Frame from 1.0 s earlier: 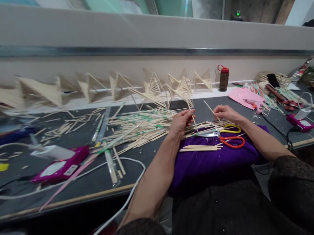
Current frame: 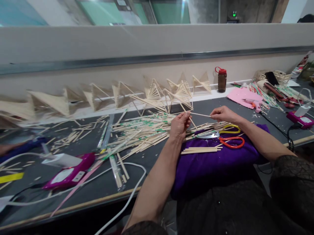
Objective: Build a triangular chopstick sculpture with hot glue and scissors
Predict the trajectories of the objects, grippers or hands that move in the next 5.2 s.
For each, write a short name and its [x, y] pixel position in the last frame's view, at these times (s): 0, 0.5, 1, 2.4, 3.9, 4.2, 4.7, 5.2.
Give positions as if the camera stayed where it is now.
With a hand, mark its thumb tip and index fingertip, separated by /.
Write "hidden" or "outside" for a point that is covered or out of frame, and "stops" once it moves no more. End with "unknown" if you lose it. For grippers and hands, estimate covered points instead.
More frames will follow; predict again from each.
wooden chopstick: [202, 116] [203, 113] [202, 115] [203, 100] [196, 95] [200, 94] [198, 97] [198, 96]
wooden chopstick with glued tip: [189, 117] [187, 116] [188, 116] [187, 118] [189, 122] [189, 122] [190, 124] [190, 124]
left hand: [193, 113]/[191, 115] [191, 112]/[188, 113] [191, 112]/[188, 112] [190, 113]/[188, 115] [190, 116]/[190, 121] [191, 117]/[191, 122] [191, 117]/[191, 123] [192, 118]/[193, 125]
right hand: [211, 118]/[211, 119] [213, 113]/[211, 111] [213, 118]/[211, 115] [208, 101]/[207, 102] [203, 94]/[202, 96] [210, 96]/[209, 98] [203, 100]/[207, 99] [208, 101]/[210, 101]

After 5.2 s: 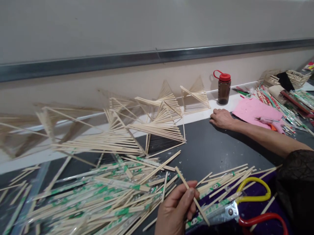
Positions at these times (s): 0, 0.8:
right hand: [210, 120]/[213, 118] [198, 118]/[198, 113]

